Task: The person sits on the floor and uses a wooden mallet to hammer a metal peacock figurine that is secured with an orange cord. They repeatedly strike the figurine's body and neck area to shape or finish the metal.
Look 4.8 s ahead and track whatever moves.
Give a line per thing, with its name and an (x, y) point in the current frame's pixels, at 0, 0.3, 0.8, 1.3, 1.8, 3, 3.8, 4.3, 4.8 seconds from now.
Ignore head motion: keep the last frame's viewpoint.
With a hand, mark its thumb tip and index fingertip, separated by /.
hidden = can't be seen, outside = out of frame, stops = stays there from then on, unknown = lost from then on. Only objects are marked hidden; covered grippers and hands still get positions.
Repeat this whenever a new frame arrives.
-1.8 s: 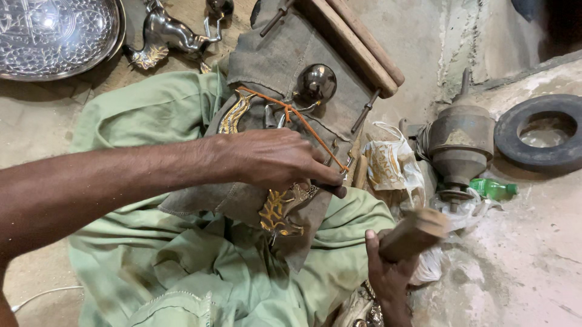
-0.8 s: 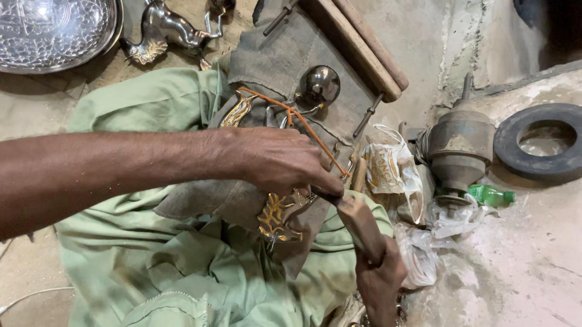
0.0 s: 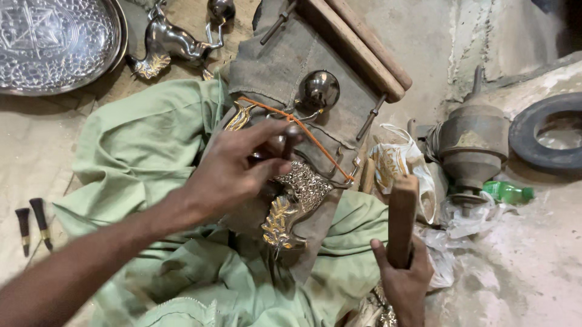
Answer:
wooden mallet stick: (401, 227) (367, 190) (375, 178) (368, 186) (383, 196) (390, 186) (383, 198) (360, 206) (356, 228)
dark metal chisel: (288, 147) (265, 173) hidden hidden hidden hidden hidden hidden (261, 191)
left hand: (282, 165)/(295, 132) (278, 182)/(277, 161) (270, 181)/(265, 169) (264, 181)/(269, 177) (264, 177)/(267, 168) (254, 190)/(249, 176) (262, 196)/(272, 191) (268, 198)/(267, 175) (256, 183)/(256, 167)
right hand: (374, 242)/(401, 236) (395, 211)/(409, 189) (395, 187)/(399, 157) (410, 197)/(407, 163) (413, 204)/(412, 178) (412, 179)/(417, 161) (405, 196)/(412, 175) (398, 199)/(406, 181) (392, 206)/(408, 189)

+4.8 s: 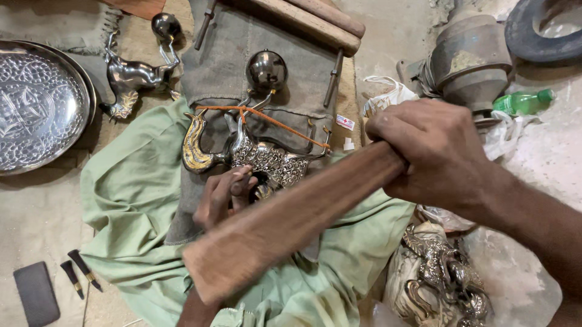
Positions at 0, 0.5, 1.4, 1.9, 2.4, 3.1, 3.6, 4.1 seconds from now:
wooden mallet stick: (332, 193) (333, 207) (365, 164) (364, 173) (356, 120) (262, 76) (281, 112) (287, 114)
dark metal chisel: (242, 184) (242, 187) hidden hidden (229, 140) (245, 139) (253, 142) (257, 142)
left hand: (236, 178)/(228, 164) (236, 184)/(229, 172) (248, 186)/(239, 175) (243, 186)/(234, 174) (243, 155)/(221, 120) (252, 152)/(233, 118) (257, 152)/(239, 114) (261, 151)/(250, 120)
right hand: (364, 160)/(370, 137) (365, 171)/(374, 145) (379, 147)/(388, 127) (378, 163)/(392, 140) (368, 169)/(382, 134) (310, 119)/(293, 67) (348, 118)/(304, 82) (356, 126)/(311, 83)

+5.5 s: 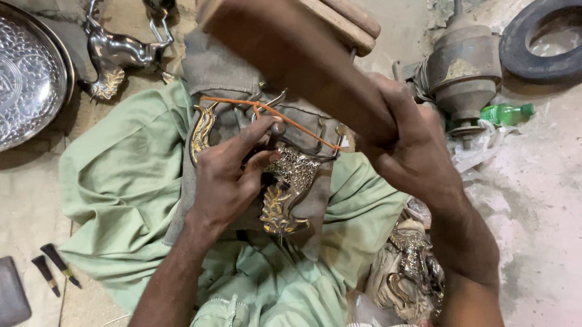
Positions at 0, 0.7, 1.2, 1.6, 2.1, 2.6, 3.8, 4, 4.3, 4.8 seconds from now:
wooden mallet stick: (318, 80) (313, 103) (312, 106) (302, 133) (312, 140) (335, 86) (274, 138) (320, 131) (299, 137) (314, 136)
dark metal chisel: (274, 136) (276, 139) (276, 139) (269, 149) (268, 156) (270, 123) hidden hidden hidden hidden
left hand: (265, 153)/(271, 117) (265, 154)/(276, 119) (266, 154)/(276, 125) (268, 154)/(273, 131) (260, 161)/(265, 146) (266, 140)/(265, 96) (239, 169)/(230, 158) (235, 174)/(226, 163) (236, 179)/(224, 162) (234, 180)/(221, 166)
right hand: (355, 130)/(355, 76) (364, 133)/(364, 92) (359, 135)/(353, 94) (364, 164)/(346, 114) (372, 178)/(355, 122) (360, 136)/(365, 87) (342, 121)/(332, 83) (342, 101)/(330, 81) (363, 102)/(352, 78) (352, 114)/(360, 95)

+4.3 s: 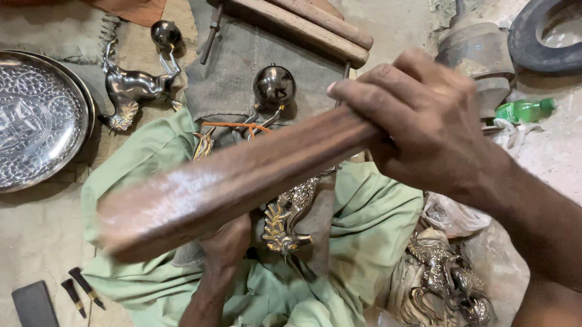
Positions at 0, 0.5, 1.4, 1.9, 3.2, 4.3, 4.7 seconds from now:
wooden mallet stick: (291, 154) (308, 152) (322, 173) (267, 144) (293, 134) (278, 132) (280, 136)
dark metal chisel: hidden hidden (218, 183) hidden hidden (239, 170) (240, 170)
left hand: (242, 196)/(230, 181) (240, 198)/(226, 185) (229, 195)/(193, 168) (243, 178)/(224, 166) (247, 176)/(228, 159) (247, 174)/(237, 163) (241, 177)/(236, 152)
right hand: (351, 115)/(336, 94) (345, 127)/(348, 109) (345, 150)/(352, 125) (339, 141)/(335, 118) (337, 123)/(329, 102) (338, 129)/(316, 95) (355, 137)/(333, 103)

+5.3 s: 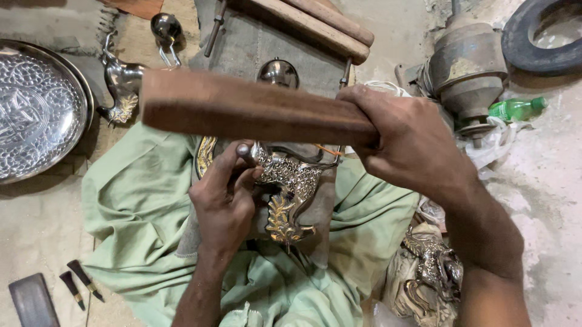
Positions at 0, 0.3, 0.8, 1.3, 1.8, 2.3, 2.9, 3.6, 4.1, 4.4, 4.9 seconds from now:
wooden mallet stick: (286, 116) (305, 135) (301, 136) (295, 140) (322, 88) (323, 95) (323, 100) (365, 159) (359, 179) (385, 170) (402, 174)
dark metal chisel: (247, 156) (249, 166) (244, 156) (240, 147) (235, 136) (214, 136) (220, 143) (303, 152) (304, 161) stops
left hand: (243, 173)/(246, 143) (249, 171)/(247, 151) (251, 168)/(247, 148) (241, 174)/(250, 154) (256, 148)/(231, 121) (241, 146)/(217, 121) (241, 158)/(218, 125) (290, 166)/(324, 134) (285, 173)/(315, 154) (287, 173)/(311, 153) (282, 172)/(306, 156)
right hand: (354, 139)/(335, 99) (368, 140)/(345, 107) (364, 139)/(345, 107) (356, 146)/(334, 109) (363, 132)/(371, 89) (357, 138)/(370, 95) (351, 146)/(368, 107) (351, 208)/(369, 187) (349, 218)/(364, 199) (359, 211)/(375, 195) (362, 208)/(377, 188)

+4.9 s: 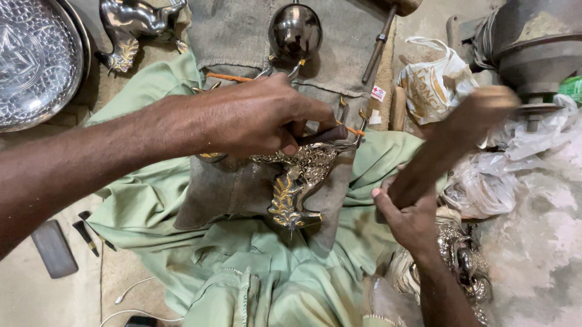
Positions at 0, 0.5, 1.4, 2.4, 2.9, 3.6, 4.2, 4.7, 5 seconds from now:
wooden mallet stick: (436, 156) (458, 154) (388, 163) (445, 146) (406, 136) (403, 143) (488, 128) (475, 135) (486, 133)
dark metal chisel: (321, 137) (321, 136) (321, 137) (322, 124) (321, 125) (321, 125) (324, 126) stops
left hand: (293, 146)/(323, 129) (292, 145)/(323, 125) (293, 146)/(324, 126) (300, 147)/(341, 112) (301, 147)/(338, 117) (301, 144)/(343, 114) (304, 139)/(347, 113) (300, 136)/(342, 114) (297, 139)/(345, 117)
right hand: (381, 189)/(403, 169) (394, 181)/(414, 165) (389, 198)/(408, 169) (408, 186)/(436, 171) (409, 175)/(425, 145) (412, 175)/(431, 148) (425, 167)/(452, 152) (415, 173)/(444, 158) (409, 174)/(426, 167)

